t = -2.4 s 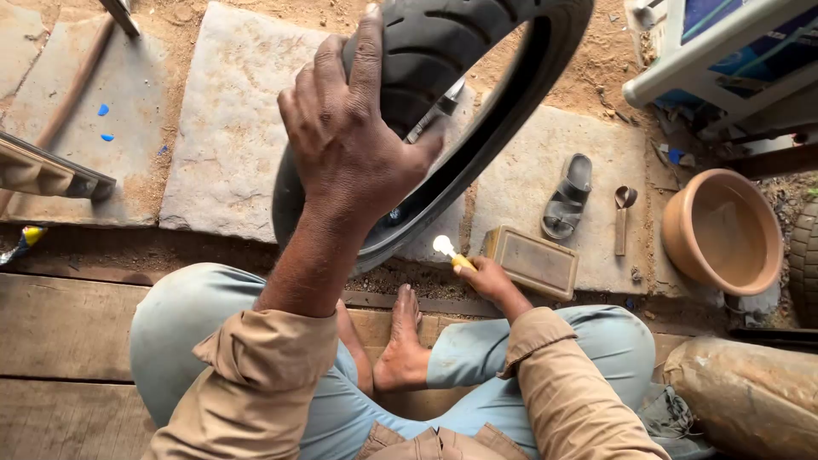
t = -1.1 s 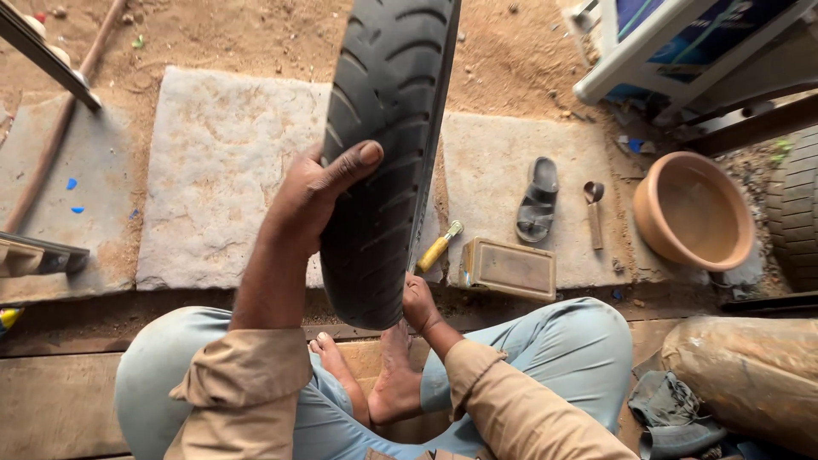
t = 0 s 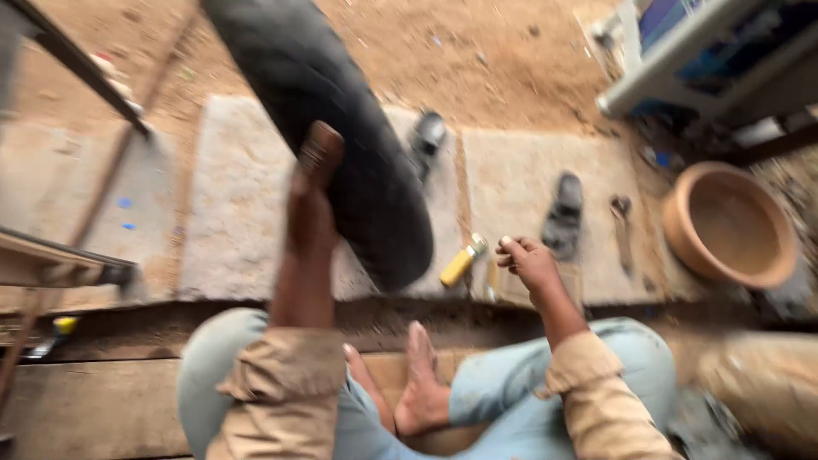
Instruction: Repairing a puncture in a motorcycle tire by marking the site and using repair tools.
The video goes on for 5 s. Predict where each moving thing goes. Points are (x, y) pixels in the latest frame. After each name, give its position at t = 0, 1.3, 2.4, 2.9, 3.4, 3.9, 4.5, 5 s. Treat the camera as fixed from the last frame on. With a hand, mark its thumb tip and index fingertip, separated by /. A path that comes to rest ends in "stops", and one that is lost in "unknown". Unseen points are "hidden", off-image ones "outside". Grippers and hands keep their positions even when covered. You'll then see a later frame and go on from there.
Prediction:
black motorcycle tire: (332, 121) (336, 169) (334, 129) (335, 132) (311, 136) (322, 150) (357, 167) (359, 158)
hinged tin repair kit box: (537, 284) (539, 233) (557, 279) stops
thin bent metal pick: hidden hidden hidden hidden (559, 258) (539, 268) (559, 241) (511, 229)
left hand: (327, 137)/(340, 123) (334, 81)/(345, 68) (304, 55)/(312, 44) (248, 20)/(256, 4) (239, 41)/(246, 17) (352, 175)/(360, 150) (340, 158)/(368, 136) (375, 196)/(394, 162)
right hand: (504, 234)/(495, 237) (539, 261)/(537, 259) (507, 270)/(511, 265) (521, 269)/(522, 265) (582, 276)/(581, 277) (517, 279)/(516, 273) (531, 249)/(509, 240) (481, 223)/(472, 212)

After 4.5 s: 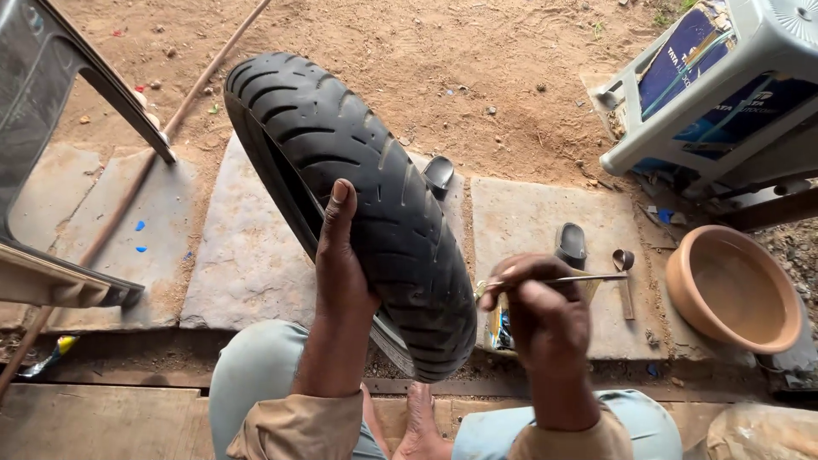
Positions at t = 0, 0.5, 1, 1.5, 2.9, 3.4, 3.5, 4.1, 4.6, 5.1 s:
thin bent metal pick: (562, 280) (513, 266) (502, 267) (499, 274) (500, 285) (494, 290) (493, 292) (498, 287) (487, 295) (495, 285)
left hand: (340, 188)/(372, 169) (374, 227)/(396, 195) (392, 253)/(408, 229) (401, 249)/(416, 219) (408, 241)/(416, 209) stops
right hand: (534, 287)/(510, 277) (482, 258)/(472, 247) (477, 254)/(468, 244) (468, 260)/(460, 250) (464, 272)/(458, 266) stops

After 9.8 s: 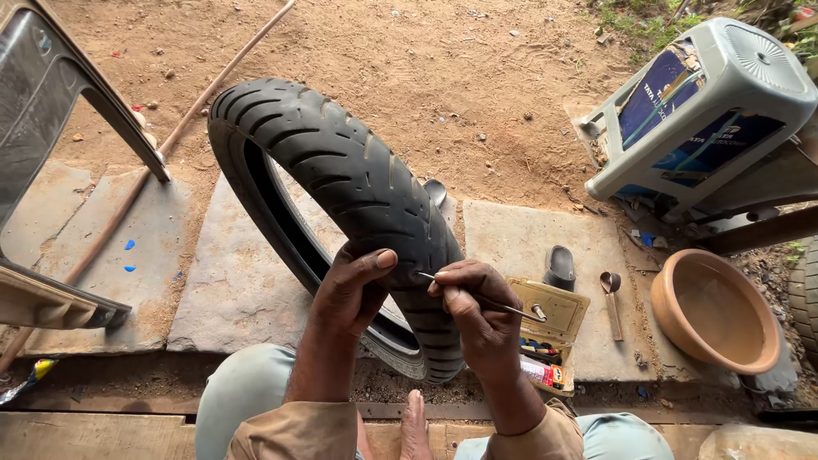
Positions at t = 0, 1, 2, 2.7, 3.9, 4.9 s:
thin bent metal pick: (482, 296) (476, 299) (483, 300) (489, 296) (504, 287) (505, 291)
left hand: (389, 253)/(404, 224) (390, 259)/(403, 229) (391, 260)/(404, 229) (396, 261)/(409, 232) (407, 258)/(412, 230) (415, 271)/(417, 238)
right hand: (453, 287)/(442, 280) (447, 287)/(437, 281) (456, 288)/(444, 283) (460, 286)/(448, 280) (474, 283)/(476, 266) (467, 283)/(463, 278)

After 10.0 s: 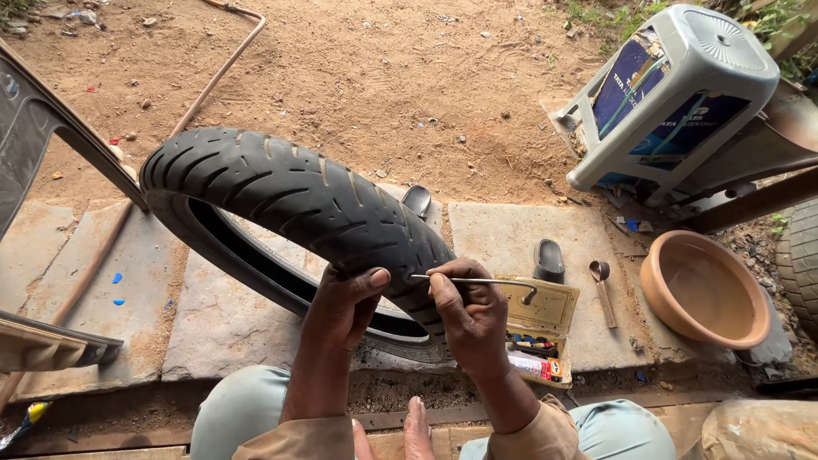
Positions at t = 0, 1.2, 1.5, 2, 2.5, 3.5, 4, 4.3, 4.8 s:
thin bent metal pick: (474, 280) (476, 281) (462, 303) (466, 295) (468, 282) (481, 277) (460, 295) (468, 274) (480, 273)

